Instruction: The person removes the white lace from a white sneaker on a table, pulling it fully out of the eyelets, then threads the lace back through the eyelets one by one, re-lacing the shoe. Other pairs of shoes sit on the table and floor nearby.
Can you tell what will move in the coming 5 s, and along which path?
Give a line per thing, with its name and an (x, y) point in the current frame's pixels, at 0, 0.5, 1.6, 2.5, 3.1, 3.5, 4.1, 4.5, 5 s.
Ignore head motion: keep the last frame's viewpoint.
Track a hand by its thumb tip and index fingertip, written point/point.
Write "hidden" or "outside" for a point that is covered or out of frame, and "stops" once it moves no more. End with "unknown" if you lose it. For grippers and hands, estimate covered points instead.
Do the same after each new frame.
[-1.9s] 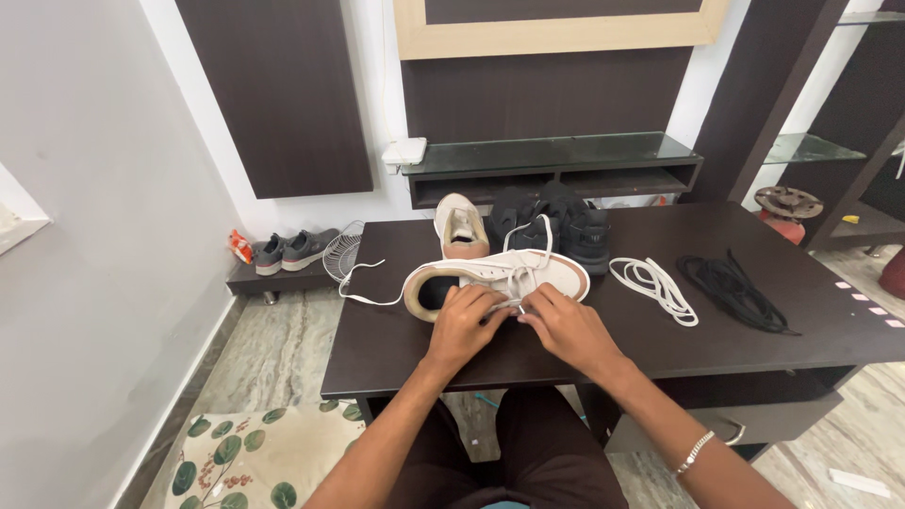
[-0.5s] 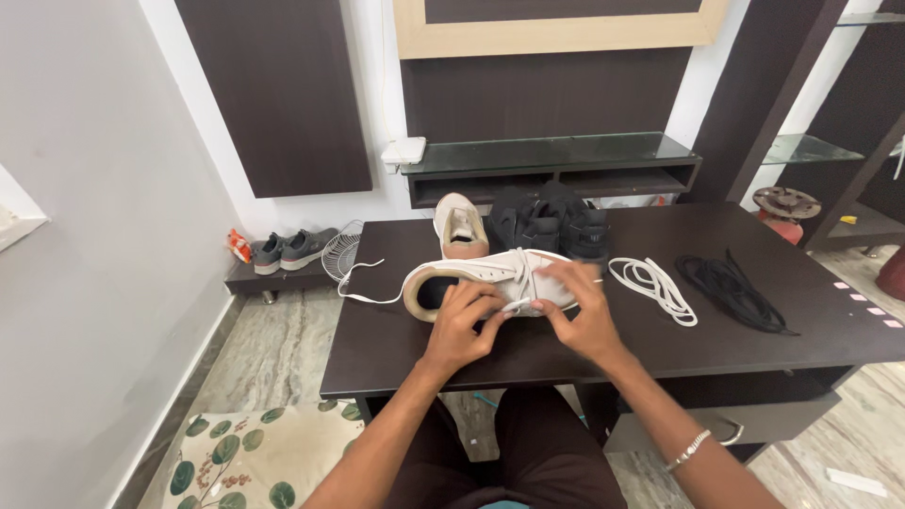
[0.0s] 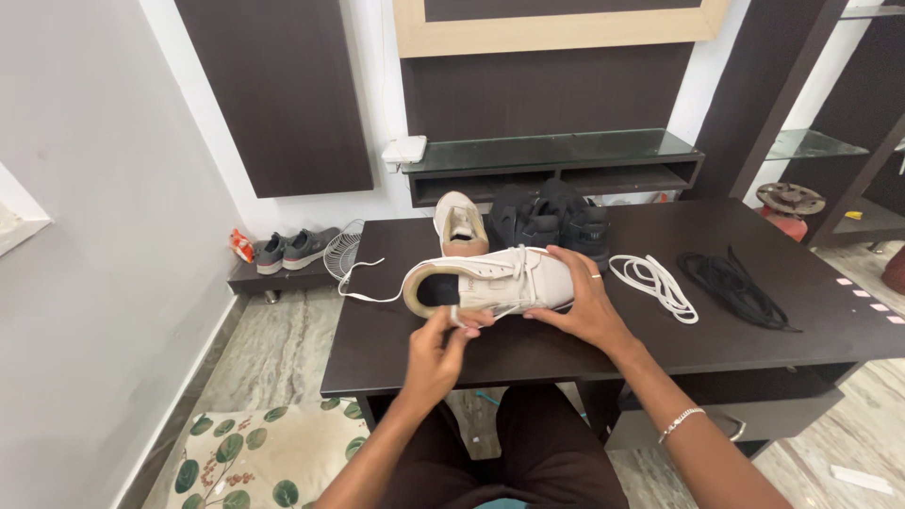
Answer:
white shoelace: (502, 310) (425, 312) (384, 344) (412, 349) (422, 349) (419, 348) (419, 352) (420, 351) (480, 267)
left hand: (468, 325)/(475, 323) (293, 292)/(298, 293) (172, 389)/(180, 388) (253, 284)/(265, 289) (363, 263)/(376, 269) (328, 276)/(339, 285) (353, 286)/(350, 299) (365, 295)/(354, 306) (441, 262)/(437, 245)

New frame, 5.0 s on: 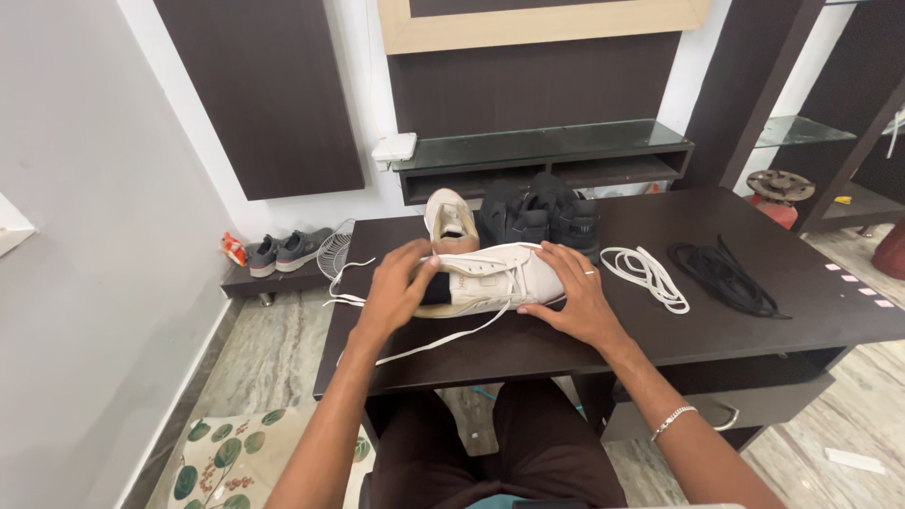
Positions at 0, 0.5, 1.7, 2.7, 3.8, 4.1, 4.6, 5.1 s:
white shoelace: (474, 263) (471, 262) (454, 257) (488, 279) (503, 268) (509, 266) (511, 261) (513, 246)
left hand: (435, 259)/(431, 243) (437, 267)/(418, 270) (443, 266)/(460, 256) (493, 258)/(492, 245) (505, 291)/(501, 281) (502, 278)/(501, 281) (495, 265)/(501, 264) (488, 272)/(490, 281)
right hand: (522, 312)/(539, 252) (522, 311)/(539, 250) (541, 267)/(541, 257) (488, 302)/(477, 301) (514, 262)/(505, 257) (530, 240)/(519, 239) (533, 228)/(524, 227) (553, 200)/(544, 199)

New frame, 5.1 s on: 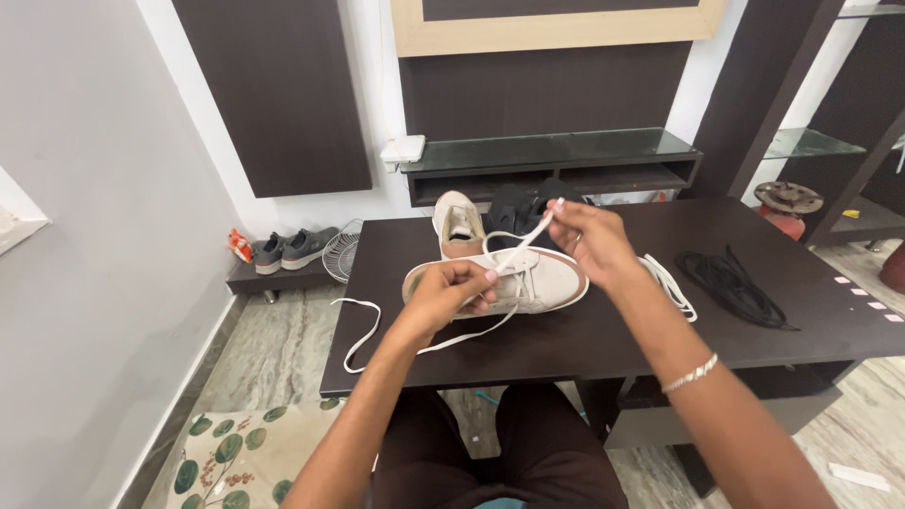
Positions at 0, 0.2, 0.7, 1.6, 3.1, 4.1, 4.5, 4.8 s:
white shoelace: (518, 250) (523, 221) (511, 268) (510, 284) (511, 301) stops
left hand: (492, 276)/(494, 285) (484, 262)/(487, 268) (494, 271)/(502, 265) (495, 280)/(489, 260) (498, 315)/(498, 308) (496, 314)/(498, 308) (493, 313)/(499, 305) (494, 311)/(498, 296)
right hand: (558, 205)/(549, 204) (584, 173)/(577, 166) (537, 220)/(531, 208) (510, 278)/(498, 270) (517, 299)/(511, 294) (513, 298)/(506, 298) stops

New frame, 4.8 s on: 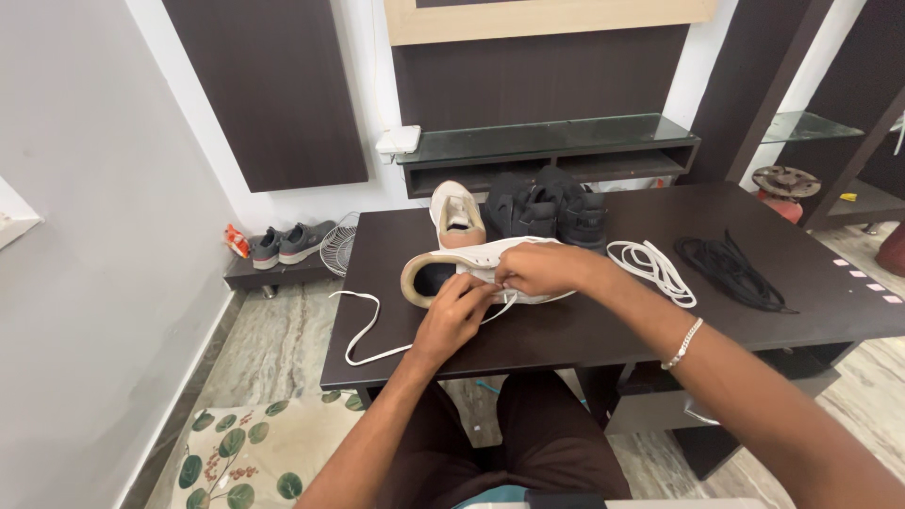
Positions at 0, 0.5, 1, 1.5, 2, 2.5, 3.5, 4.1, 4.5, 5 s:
white shoelace: (508, 296) (508, 292) (520, 276) (523, 272) (526, 271) (529, 286) (527, 290) (513, 288) (507, 290) (475, 295)
left hand: (492, 301)/(496, 286) (490, 309)/(501, 295) (496, 307)/(505, 294) (496, 308)/(507, 294) (496, 304)/(499, 299) (488, 305)/(484, 297) (486, 303)/(477, 300) (460, 287)/(453, 294) (413, 274)/(413, 282) (357, 271)/(354, 277)
right hand: (509, 286)/(501, 286) (518, 291)/(496, 282) (589, 235)/(583, 223) (588, 258)/(589, 253) (584, 232)/(582, 216) (591, 267)/(583, 256) (567, 258)/(571, 237) (556, 266)/(557, 239) (553, 286)/(552, 243) (537, 312)/(550, 247)

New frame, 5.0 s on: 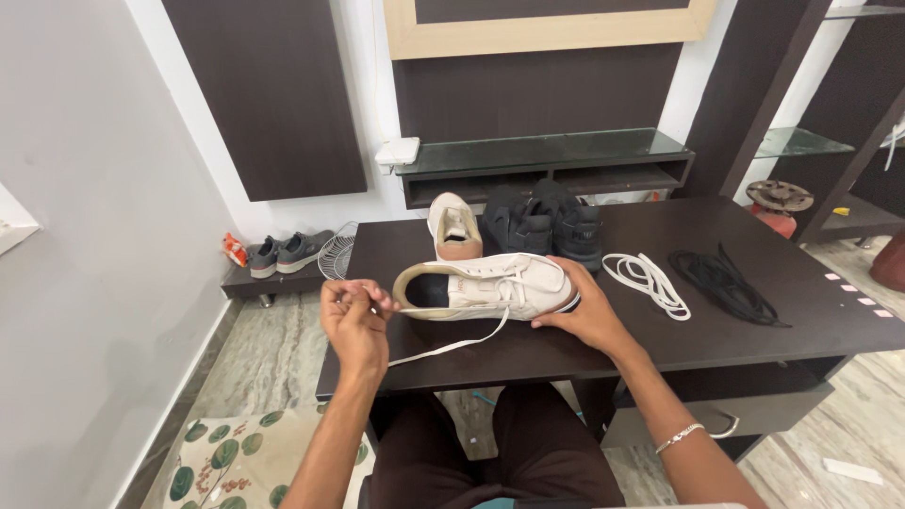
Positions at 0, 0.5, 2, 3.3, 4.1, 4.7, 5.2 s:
white shoelace: (474, 307) (423, 320) (461, 337) (497, 311) stops
left hand: (357, 282)/(354, 288) (212, 303)/(221, 322) (374, 305)/(373, 305) (503, 322)/(492, 326) (489, 290)/(487, 294) stops
right hand: (535, 324)/(548, 260) (537, 323)/(550, 259) (537, 323)/(550, 259) (538, 322)/(551, 258) (509, 328)/(510, 325) (499, 315)/(496, 317) (507, 315)/(510, 321)

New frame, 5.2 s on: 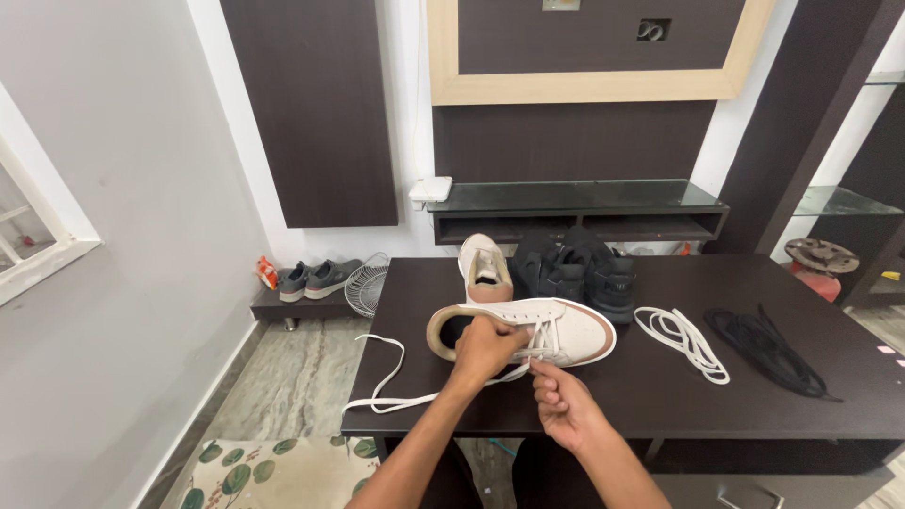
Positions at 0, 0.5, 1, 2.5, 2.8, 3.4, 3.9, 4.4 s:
white shoelace: (529, 361) (530, 364) (529, 361) (531, 361) (531, 364) (532, 361) (524, 367) (481, 368)
left hand: (528, 336)/(517, 342) (531, 342)/(520, 346) (529, 342)/(528, 349) (514, 350)/(503, 350) (525, 374)/(513, 371) (530, 368)/(525, 368) (515, 387)/(505, 387) (435, 389)/(417, 385)
right hand: (537, 362)/(540, 369) (529, 368)/(528, 379) (521, 365)/(533, 365) (577, 341)/(577, 338) (564, 350)/(574, 314) (557, 370)/(564, 312) stops

